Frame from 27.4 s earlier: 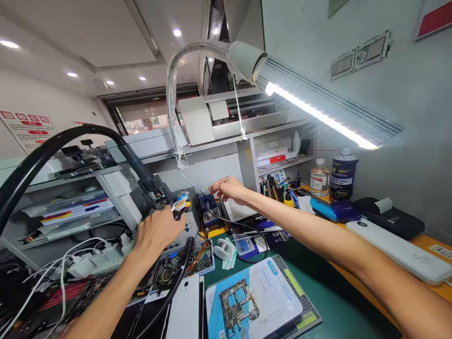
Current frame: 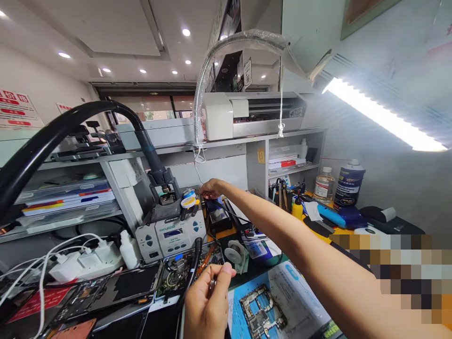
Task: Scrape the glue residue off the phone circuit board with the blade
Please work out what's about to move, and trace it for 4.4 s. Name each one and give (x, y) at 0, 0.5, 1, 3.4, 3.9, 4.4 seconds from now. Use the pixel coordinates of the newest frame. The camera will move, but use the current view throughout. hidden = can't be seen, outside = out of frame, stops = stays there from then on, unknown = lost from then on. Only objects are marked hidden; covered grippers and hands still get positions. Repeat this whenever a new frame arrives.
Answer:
gold-handled craft knife: (212, 286) (225, 280) (242, 272) (279, 249) stops

